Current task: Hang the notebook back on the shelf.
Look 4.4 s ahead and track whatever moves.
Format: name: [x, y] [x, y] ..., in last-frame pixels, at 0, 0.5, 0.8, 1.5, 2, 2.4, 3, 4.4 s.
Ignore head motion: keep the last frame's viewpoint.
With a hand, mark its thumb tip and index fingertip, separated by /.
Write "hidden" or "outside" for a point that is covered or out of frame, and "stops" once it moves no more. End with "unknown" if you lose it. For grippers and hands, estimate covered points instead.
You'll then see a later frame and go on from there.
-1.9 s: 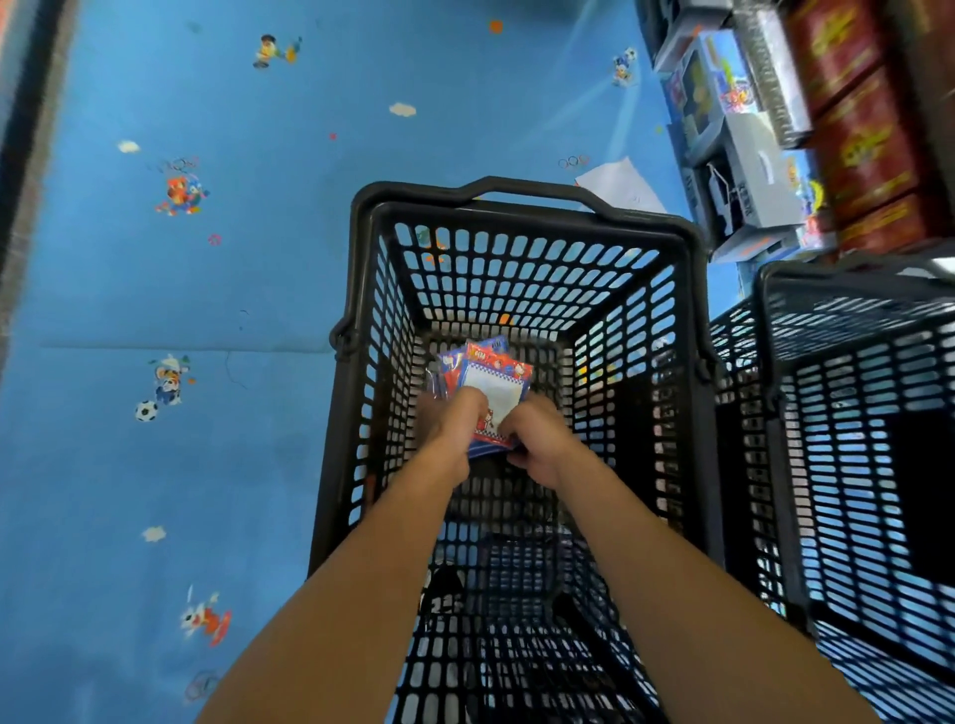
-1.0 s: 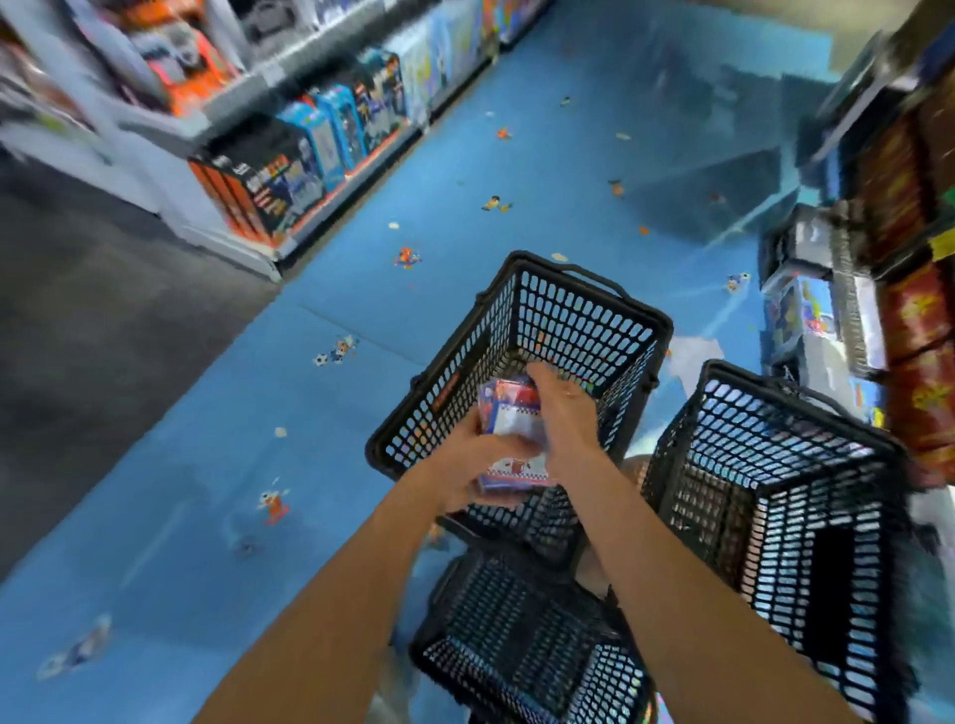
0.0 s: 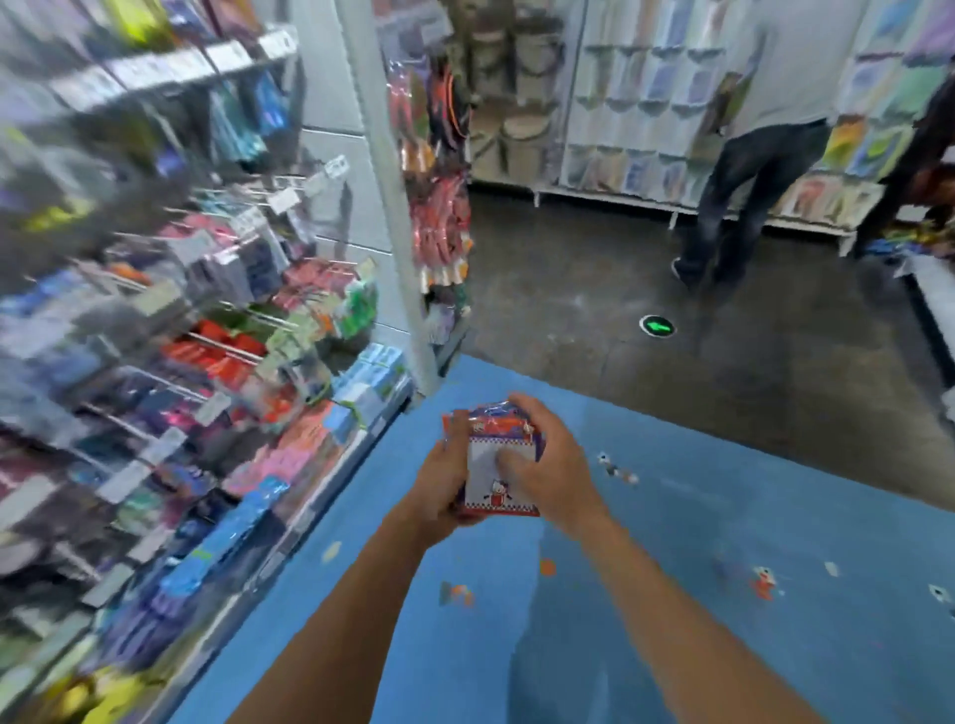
checker-bordered notebook with red header: [501, 464] [111, 410] [107, 323] [86, 188] outside outside [51, 155] outside
blue Hello Kitty notebook: hidden hidden hidden [10, 304] [47, 256] [60, 229] [32, 234] outside
left hand: [467, 409]/[501, 439] [95, 369]/[167, 394] [37, 299]/[116, 329] outside [22, 210]/[39, 227] [33, 185]/[39, 194] [37, 203]/[11, 198] outside
right hand: [507, 465]/[506, 400] [168, 406]/[179, 360] [106, 299]/[121, 306] [84, 195]/[85, 186] outside/[0, 158] [14, 168]/[16, 152] [83, 200]/[60, 189] outside

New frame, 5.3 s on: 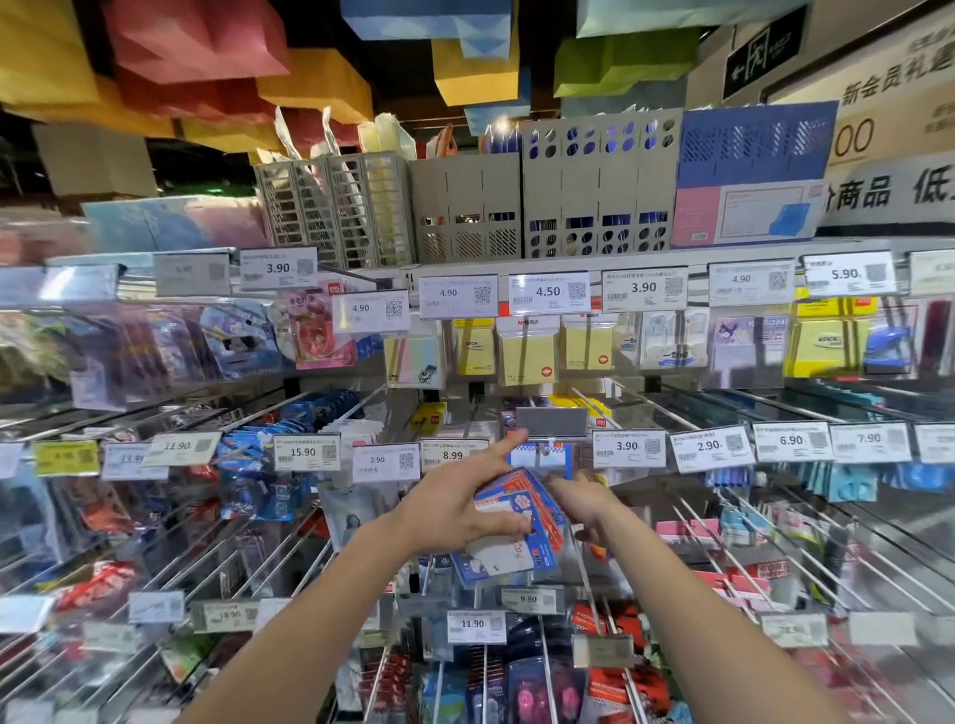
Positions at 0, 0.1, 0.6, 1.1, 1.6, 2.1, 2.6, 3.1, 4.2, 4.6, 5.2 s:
blue Hello Kitty notebook: [503, 537] [508, 537] [532, 525] [542, 522] [540, 526] [557, 544] [552, 603] [579, 584] [529, 559] [532, 546] [545, 497]
red Hello Kitty notebook: hidden hidden hidden hidden hidden hidden hidden [481, 611] [505, 656] [515, 639] [534, 586]
6.99 price tag holder: [551, 422] [551, 422] [550, 421] [550, 421] [551, 421] [552, 438] [552, 456] [552, 456] [553, 456] [540, 447] [546, 420]
left hand: [532, 520]/[533, 490] [533, 516]/[532, 486] [544, 495]/[526, 429] [548, 481]/[528, 427] [559, 489]/[528, 430] [557, 480]/[544, 455] [518, 513]/[537, 517] [468, 554]/[452, 511] [521, 582]/[529, 579] [526, 567]/[532, 564] [541, 519]/[545, 518]
right hand: [547, 482]/[549, 495] [565, 498]/[564, 516] [590, 521]/[585, 513] [581, 523]/[595, 487] [571, 520]/[578, 489] [574, 496]/[570, 506] [560, 548]/[558, 548] [600, 540]/[600, 539] [573, 478]/[582, 455] [575, 468]/[555, 433] [572, 410]/[571, 416]

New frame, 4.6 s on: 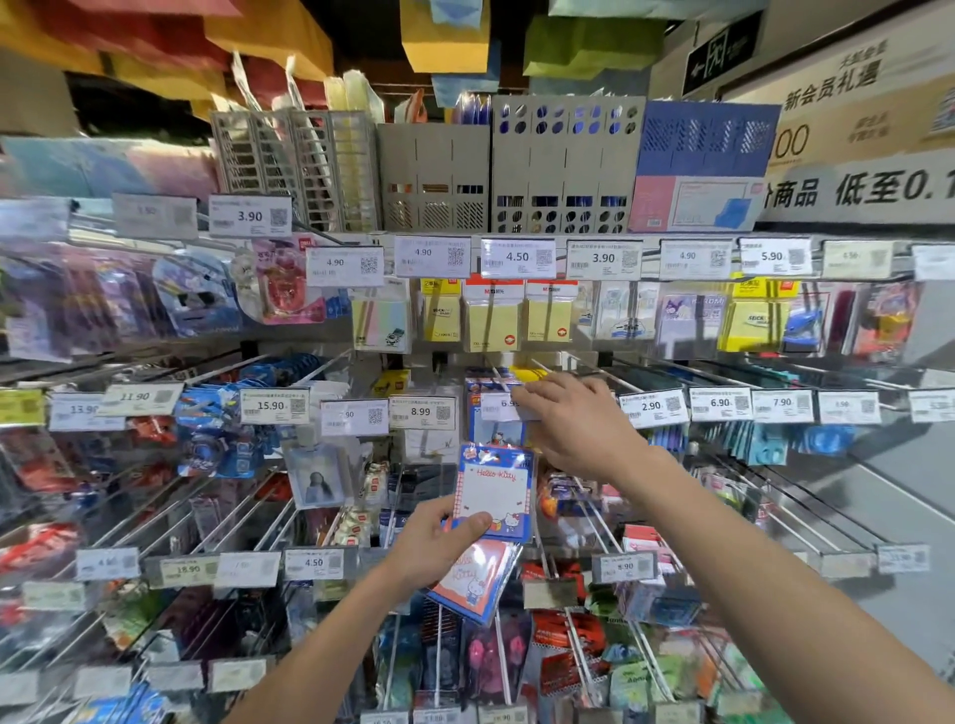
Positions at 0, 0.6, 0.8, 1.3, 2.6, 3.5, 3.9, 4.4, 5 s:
blue Hello Kitty notebook: [494, 491] [510, 444] [509, 441] [507, 439] [500, 424] stops
red Hello Kitty notebook: [475, 575] [494, 529] [495, 524] [495, 518] [475, 532] [481, 540] [481, 545] [497, 513] [504, 509]
6.99 price tag holder: [503, 406] [510, 381] [509, 381] [509, 382] [508, 411] stops
left hand: [487, 512]/[492, 510] [501, 470]/[505, 470] [501, 466]/[506, 465] [499, 460]/[500, 471] [480, 518]/[474, 469] [451, 479]/[471, 479] [445, 477]/[459, 482] [484, 507]/[486, 509] [486, 518]/[488, 513]
right hand: [534, 424]/[517, 392] [534, 371]/[532, 377] [534, 371]/[531, 377] [519, 385]/[534, 384] [521, 438]/[531, 411] [492, 521]/[516, 505] [487, 505]/[490, 510] [499, 484]/[504, 482] [507, 468]/[515, 477]

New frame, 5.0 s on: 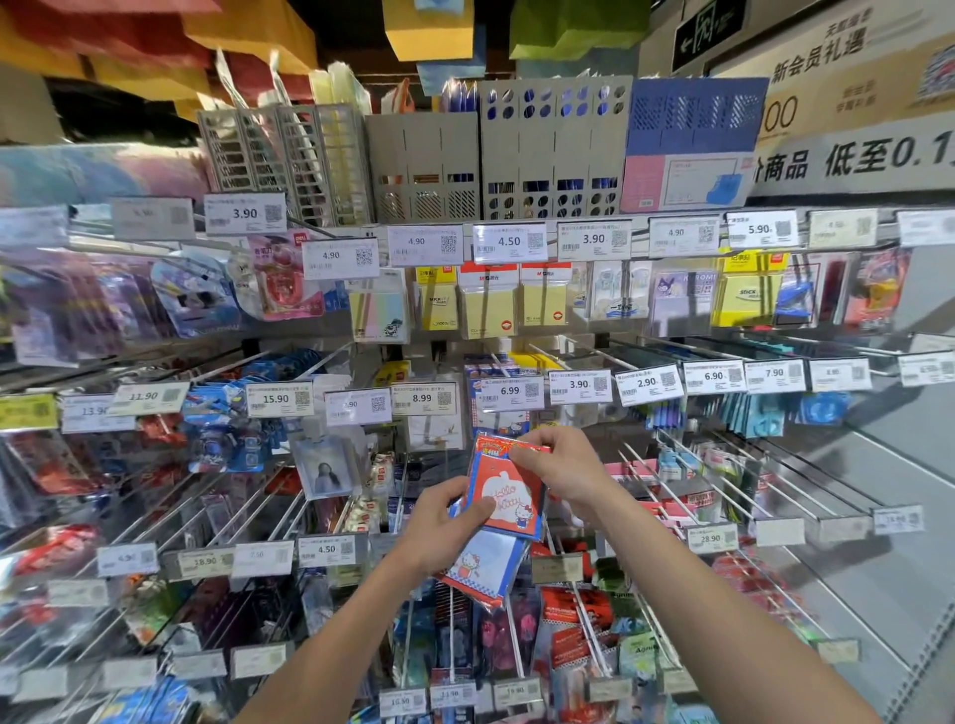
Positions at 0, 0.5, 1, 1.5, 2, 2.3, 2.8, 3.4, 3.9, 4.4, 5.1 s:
red Hello Kitty notebook: [507, 487] [497, 461] [506, 427] [503, 420] [497, 409] stops
checker-bordered notebook with red header: [483, 564] [484, 534] [500, 501] [495, 490] [487, 489] [485, 504] [493, 521] [494, 514] [496, 517] [497, 514] [488, 476]
6.99 price tag holder: [510, 394] [497, 389] [505, 365] [504, 366] [506, 370] [508, 394] [512, 394] [512, 394] [512, 394] [512, 394] [504, 393]
left hand: [490, 497]/[492, 493] [484, 472]/[485, 470] [493, 446]/[494, 439] [492, 436]/[496, 433] [482, 454]/[471, 468] [478, 494]/[466, 444] [492, 507]/[488, 476] [487, 506]/[465, 455] [498, 531]/[494, 493] [503, 526]/[504, 512] [491, 474]/[491, 466]
right hand: [508, 449]/[516, 457] [541, 408]/[528, 381] [529, 362]/[524, 356] [531, 361]/[522, 355] [535, 366]/[531, 372] [540, 423]/[535, 404] [498, 481]/[505, 478] [512, 472]/[515, 476] [502, 481]/[507, 490] [503, 478]/[515, 485] [528, 421]/[520, 379]

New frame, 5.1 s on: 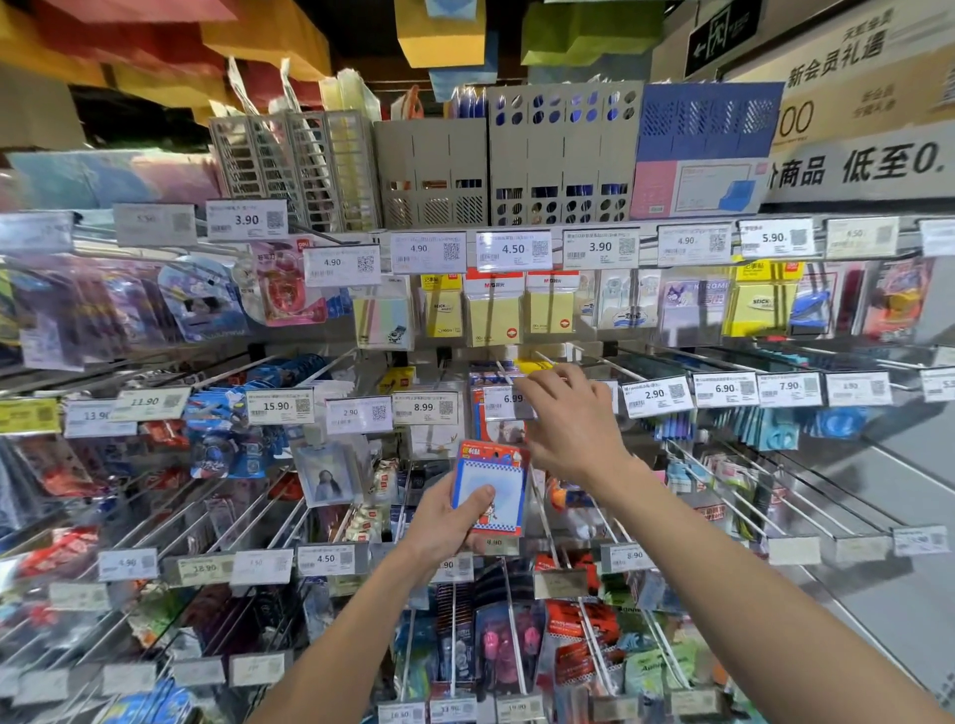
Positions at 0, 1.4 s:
checker-bordered notebook with red header: [489, 488] [502, 438]
6.99 price tag holder: [507, 403] [507, 376]
left hand: [492, 486]/[493, 477] [504, 425]/[498, 427]
right hand: [532, 432]/[524, 389] [536, 373]/[520, 364]

